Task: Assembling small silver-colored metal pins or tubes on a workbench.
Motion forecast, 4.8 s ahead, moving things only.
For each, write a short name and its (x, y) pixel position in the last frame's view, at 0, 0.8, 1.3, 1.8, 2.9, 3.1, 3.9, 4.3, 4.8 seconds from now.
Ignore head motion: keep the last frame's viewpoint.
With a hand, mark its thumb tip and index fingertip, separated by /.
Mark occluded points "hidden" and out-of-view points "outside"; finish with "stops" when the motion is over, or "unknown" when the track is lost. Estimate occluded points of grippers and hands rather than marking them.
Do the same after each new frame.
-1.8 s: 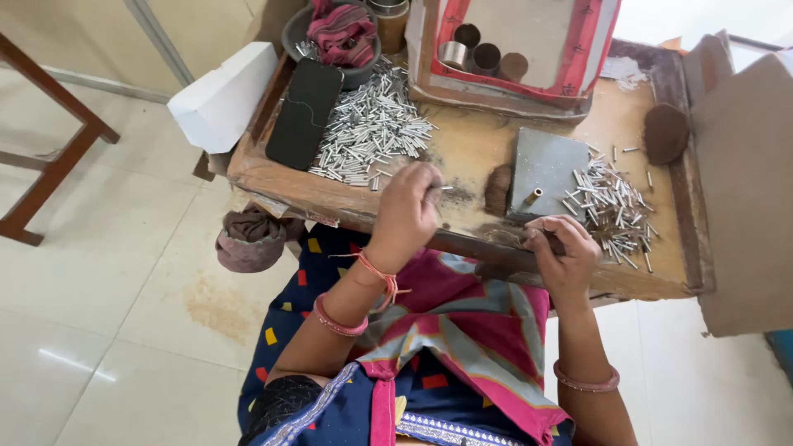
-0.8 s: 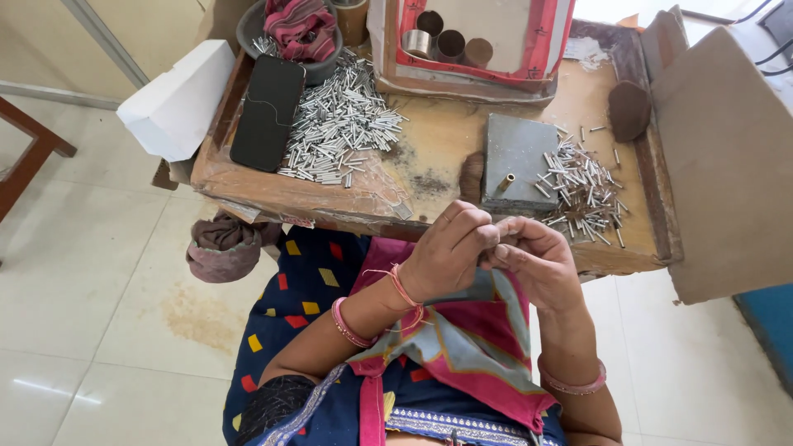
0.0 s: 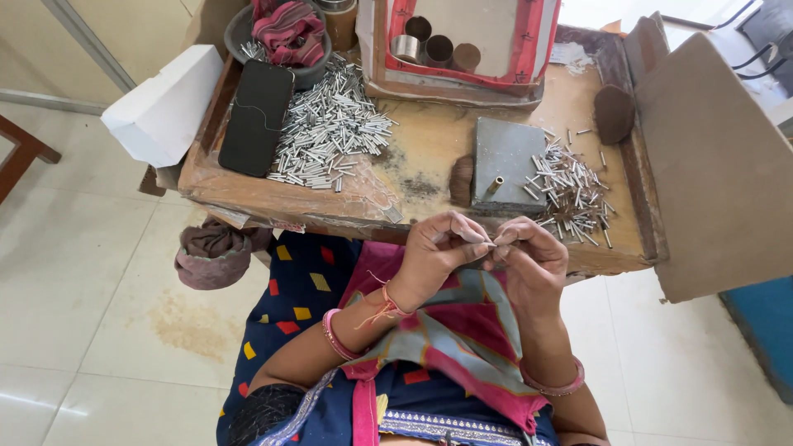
small silver metal tube: (491, 243) (493, 248) (496, 256) (495, 252) (489, 240) (494, 243) (490, 222) hidden hidden
left hand: (483, 248)/(468, 240) (482, 248)/(477, 247) (489, 252)/(482, 250) (488, 254)/(480, 251) (480, 236)/(471, 246) (488, 243)/(476, 249) (483, 224)/(475, 233) (466, 170)/(465, 147) (464, 139)/(468, 147)
right hand: (509, 246)/(509, 229) (501, 250)/(504, 237) (501, 255)/(506, 242) (498, 254)/(506, 245) (495, 244)/(500, 236) (492, 248)/(500, 243) (491, 233)/(496, 226) (533, 186)/(549, 180) (504, 177)/(502, 161)

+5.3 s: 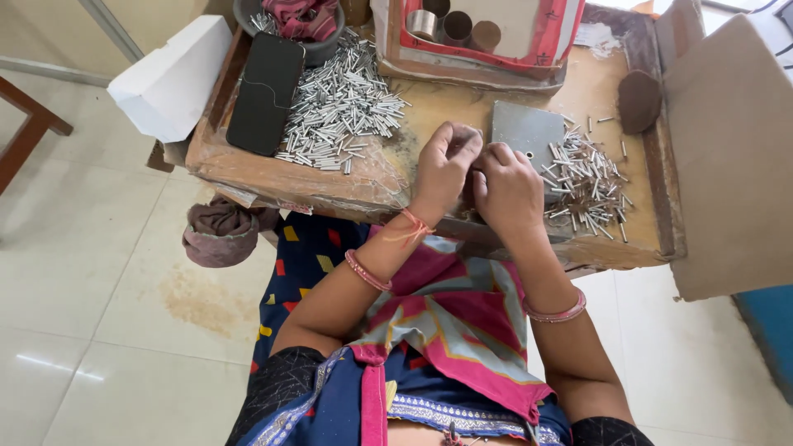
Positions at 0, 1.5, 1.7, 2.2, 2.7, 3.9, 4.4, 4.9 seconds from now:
small silver metal tube: hidden hidden hidden hidden (459, 174) (510, 243) stops
left hand: (477, 138)/(476, 137) (494, 207)/(489, 210) (489, 211)/(488, 216) (374, 135)/(381, 121) (447, 180)/(452, 172) (492, 247)/(505, 239) (502, 246)/(496, 239) (501, 249)/(495, 243)
right hand: (478, 175)/(480, 161) (494, 222)/(509, 200) (496, 223)/(501, 211) (488, 217)/(491, 216) (491, 215)/(491, 213) (525, 254)/(524, 243) stops

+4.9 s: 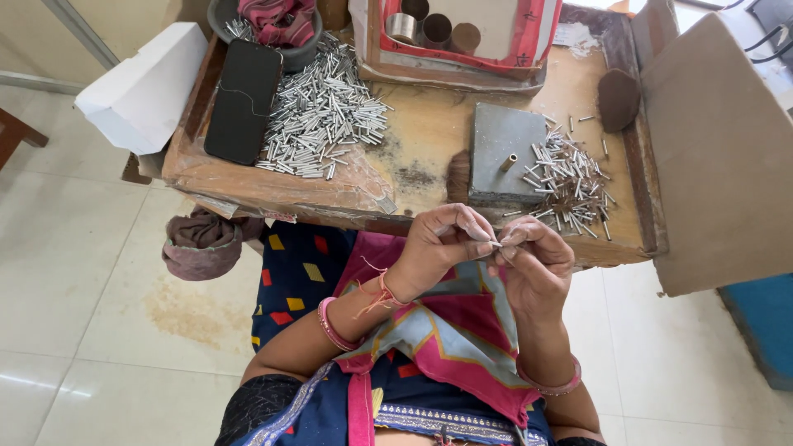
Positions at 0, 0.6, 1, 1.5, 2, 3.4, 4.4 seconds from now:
small silver metal tube: (497, 244) (494, 237) (499, 242) (497, 242) (444, 188) (483, 211) hidden
left hand: (486, 246)/(480, 240) (483, 242)/(477, 236) (488, 244)/(484, 240) (491, 246)/(483, 240) (442, 193)/(432, 191) (474, 209)/(464, 216) (482, 128)/(476, 135)
right hand: (513, 249)/(513, 240) (492, 245)/(506, 215) (500, 249)/(511, 227) (502, 246)/(513, 229) (475, 212)/(474, 203) (482, 214)/(489, 207) (500, 173)/(501, 168)

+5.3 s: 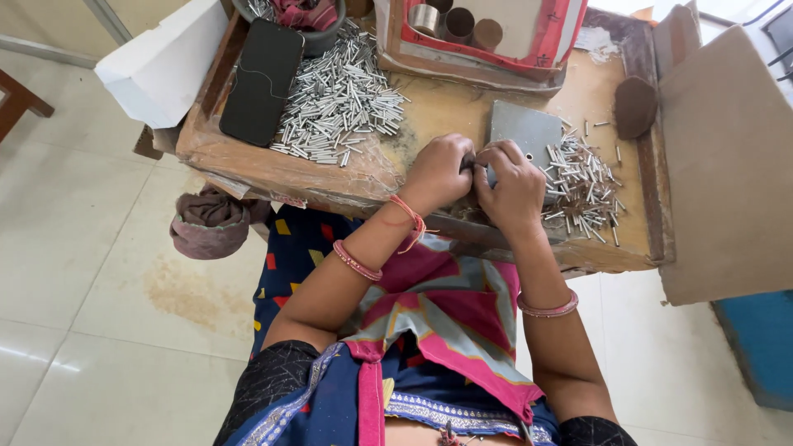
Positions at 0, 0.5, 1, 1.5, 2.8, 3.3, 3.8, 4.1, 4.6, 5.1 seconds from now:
small silver metal tube: hidden hidden hidden hidden hidden hidden (514, 227) (512, 232) (512, 233) (522, 243)
left hand: (469, 168)/(468, 160) (493, 204)/(507, 184) (492, 199)/(489, 196) (449, 168)/(451, 165) (494, 221)/(504, 208) (503, 243)/(510, 224) (503, 232)/(494, 224) (504, 235)/(496, 227) (501, 236)/(494, 228) (510, 245)/(508, 241)
right hand: (480, 167)/(481, 159) (514, 198)/(505, 192) (494, 215)/(508, 194) (502, 217)/(502, 210) (520, 217)/(512, 212) (518, 244)/(514, 222) (534, 235)/(537, 226) (530, 235)/(532, 226) (513, 238)/(520, 224) (526, 248)/(536, 233)

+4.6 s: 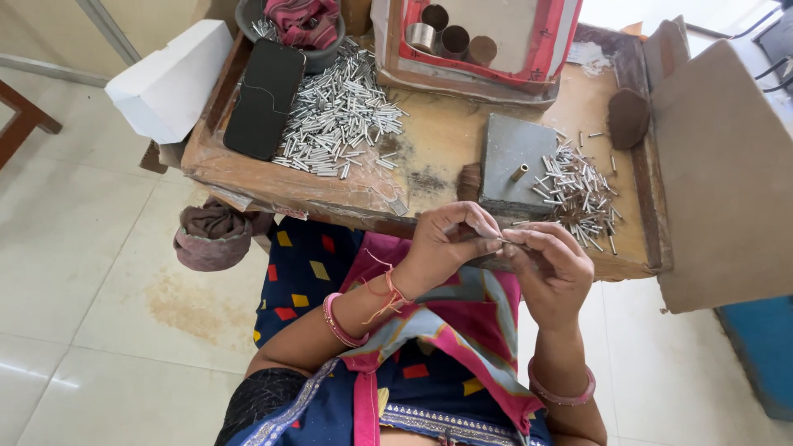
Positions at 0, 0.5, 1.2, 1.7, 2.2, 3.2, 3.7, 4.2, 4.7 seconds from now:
small silver metal tube: (506, 242) (515, 252) (514, 256) (521, 260) (519, 262) (521, 252) (522, 248) hidden hidden
left hand: (495, 245)/(488, 237) (504, 253)/(502, 250) (504, 259)/(496, 250) (512, 260)/(501, 266) (513, 264)/(501, 261) (498, 261)/(483, 251) (483, 226)/(472, 229) (469, 220)/(474, 167) (484, 147)/(488, 144)
right hand: (507, 246)/(513, 233) (519, 256)/(528, 242) (519, 257)/(528, 253) (522, 263)/(534, 255) (524, 262)/(530, 254) (514, 262)/(508, 250) (533, 247)/(538, 242) (503, 236)/(501, 228) (525, 201)/(526, 194)

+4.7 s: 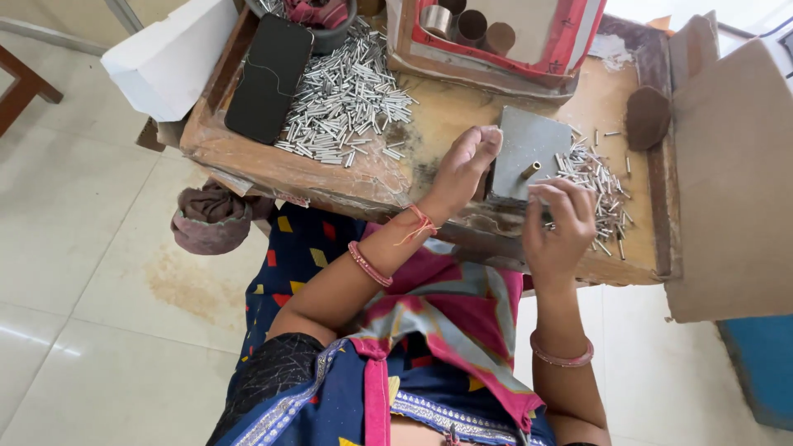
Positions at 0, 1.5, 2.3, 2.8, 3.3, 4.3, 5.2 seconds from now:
left hand: (496, 137)/(499, 134) (468, 184)/(479, 158) (493, 234)/(504, 225) (505, 226)/(499, 218) (459, 181)/(456, 176) (452, 184)/(451, 182) (408, 147)/(416, 131)
right hand: (535, 195)/(537, 188) (477, 236)/(481, 221) (510, 230)/(504, 225) (518, 233)/(530, 219) (489, 203)/(492, 192) (496, 235)/(498, 230) (498, 228)/(499, 224)

